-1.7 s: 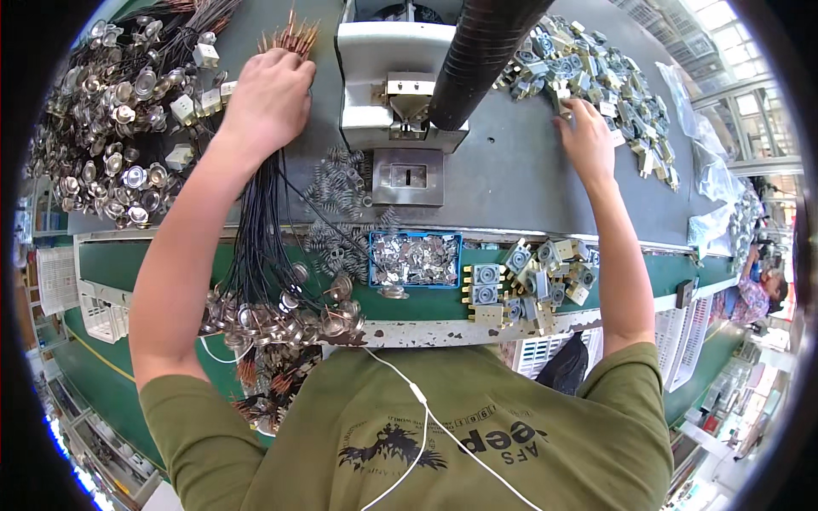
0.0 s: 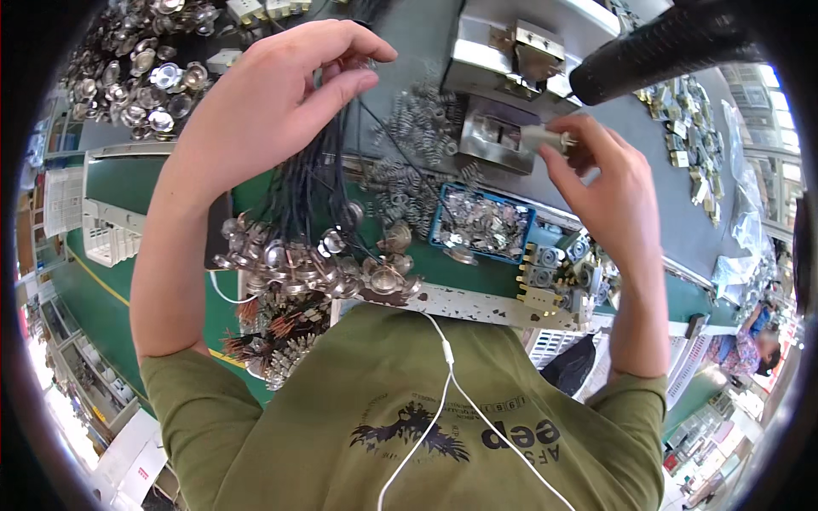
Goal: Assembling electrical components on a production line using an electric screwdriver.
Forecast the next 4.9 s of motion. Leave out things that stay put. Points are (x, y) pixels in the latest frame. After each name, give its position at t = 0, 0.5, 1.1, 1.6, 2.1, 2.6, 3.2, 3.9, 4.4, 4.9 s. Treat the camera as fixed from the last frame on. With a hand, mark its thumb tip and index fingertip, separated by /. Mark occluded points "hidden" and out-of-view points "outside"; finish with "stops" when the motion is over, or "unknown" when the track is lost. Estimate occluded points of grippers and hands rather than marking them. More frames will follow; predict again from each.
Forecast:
black electric screwdriver: (665, 49) (665, 49) (665, 49) (665, 49) (665, 49) (665, 49) (665, 49) (665, 49) (665, 49) (716, 85)
grey switch housing with brass terminals: (543, 138) (500, 133) (512, 138) stops
round metal cap with black wire: (460, 254) (460, 254) (513, 224) (551, 201) (552, 201) (567, 165) (521, 163) (498, 185) (524, 136) (504, 135)
left hand: (363, 79)/(384, 54) (349, 130)/(363, 110) (356, 169)/(358, 151) (499, 134)/(496, 117) (492, 134)/(496, 125) (484, 161)/(488, 145) (462, 153)/(469, 146) (467, 193)/(463, 167) (498, 153)/(511, 127) (487, 145)/(495, 122)
right hand: (544, 147)/(549, 134) (512, 154)/(500, 137) (552, 150)/(539, 138) (522, 206)/(537, 173) (523, 211)/(542, 176) (547, 170)/(555, 136) (538, 153)/(516, 138) (510, 197)/(496, 161) (610, 143)/(696, 88) unknown

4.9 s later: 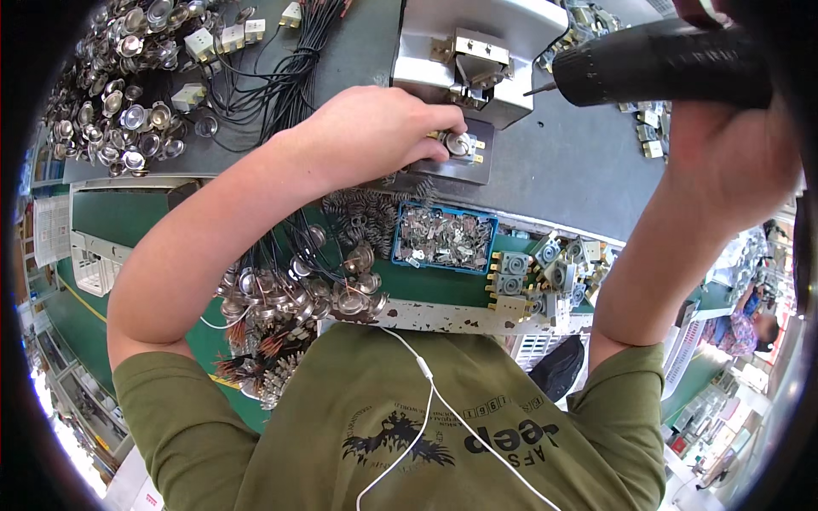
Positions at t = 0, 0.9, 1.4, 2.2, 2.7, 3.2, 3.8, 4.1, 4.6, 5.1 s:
black electric screwdriver: (677, 64) outside (622, 77) (585, 82) (662, 130) (643, 44) (629, 20) (651, 103) (608, 76) (613, 69)
left hand: (441, 156)/(449, 131) (439, 159)/(452, 139) (441, 157)/(452, 132) (443, 154)/(450, 130) (449, 251)/(441, 249) (448, 250)/(462, 243) (437, 169)/(436, 164) (440, 160)/(436, 147) (429, 157)/(428, 147) (427, 160)/(428, 150)

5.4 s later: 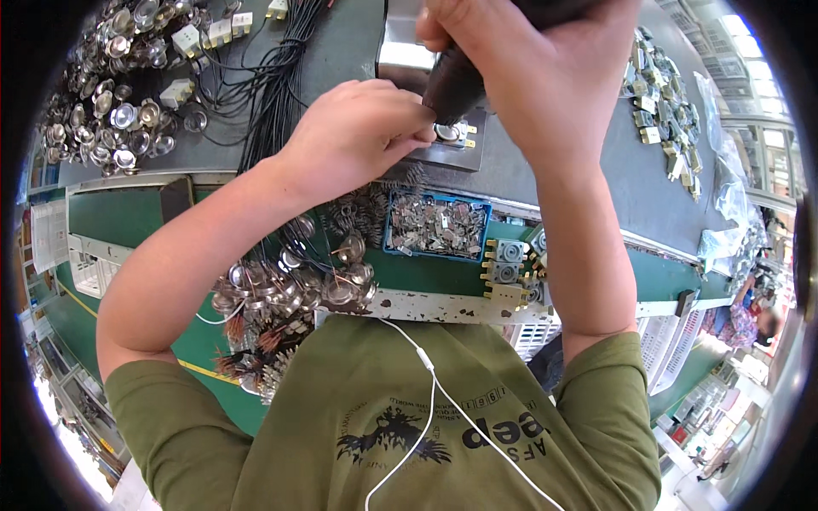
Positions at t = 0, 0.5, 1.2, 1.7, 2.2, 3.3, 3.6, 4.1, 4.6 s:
black electric screwdriver: (505, 26) (527, 25) (532, 83) (692, 70) stops
grey switch housing with brass terminals: (510, 252) (510, 252) (510, 252) (506, 251) (505, 240) (452, 132) stops
round metal cap with black wire: hidden hidden hidden hidden hidden hidden (475, 251) (496, 226) (511, 209)
left hand: (416, 144)/(417, 134) (433, 139)/(421, 117) (432, 143)/(428, 118) (325, 23)/outside (318, 151)/(315, 141) (298, 142)/(305, 123) (291, 201)/(296, 185) (447, 131)/(441, 113) (452, 141)/(449, 121)
right hand: outside outside (542, 4)/outside (520, 257)/(509, 237) (518, 255)/(505, 227) (363, 236)/(357, 209) (422, 180)/(405, 180) (469, 202)/(461, 174) (484, 213)/(480, 179)

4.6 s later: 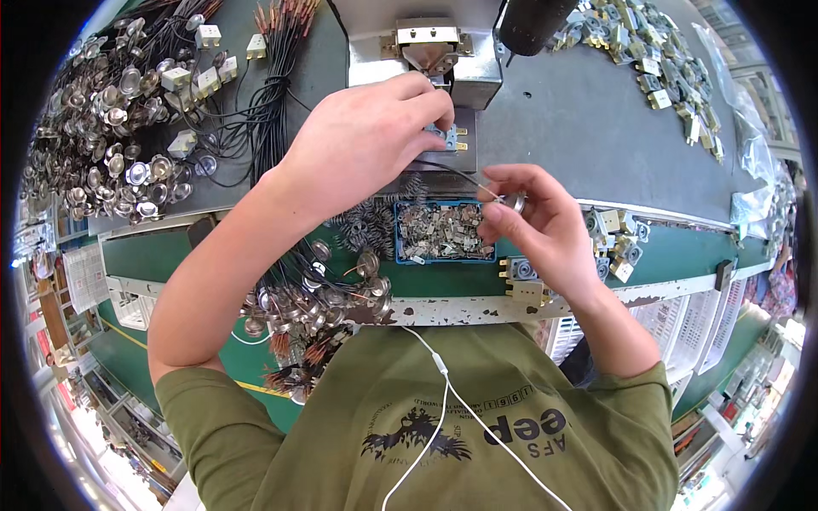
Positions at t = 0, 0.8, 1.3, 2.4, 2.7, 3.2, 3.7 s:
black electric screwdriver: (537, 18) (537, 18) (537, 18) (630, 4) outside outside outside
round metal cap with black wire: (514, 203) (468, 148) (456, 188) (436, 134) stops
left hand: (439, 145)/(433, 127) (398, 164)/(403, 152) (425, 201)/(399, 182) (419, 149)/(431, 122) (419, 147)/(438, 123) stops
right hand: (486, 211)/(480, 177) (486, 138)/(460, 117) (461, 201)/(455, 152) unknown

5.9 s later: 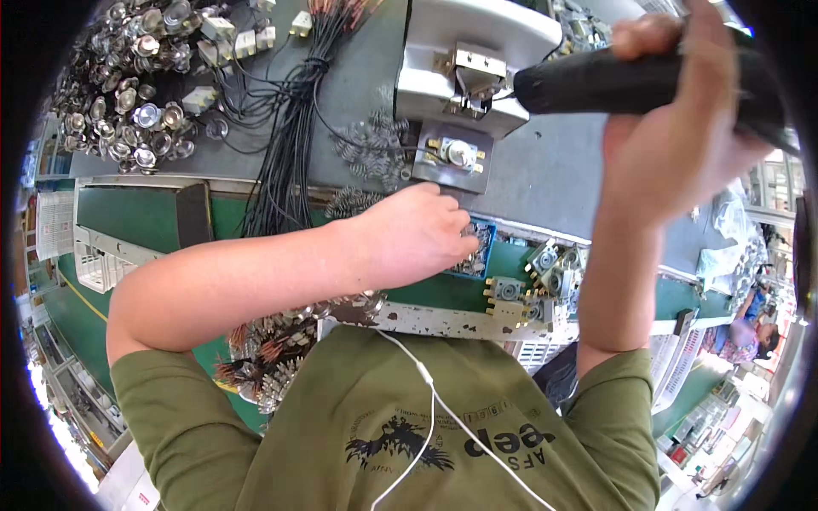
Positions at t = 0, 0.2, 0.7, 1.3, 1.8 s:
black electric screwdriver: (652, 82) (640, 53) outside (621, 81) (570, 57)
left hand: (440, 254)/(436, 250) (439, 255)/(442, 251) (442, 229)/(453, 221) (428, 162)/(428, 151) (424, 162)/(424, 155)
right hand: (676, 20)/(688, 8) outside outside outside outside

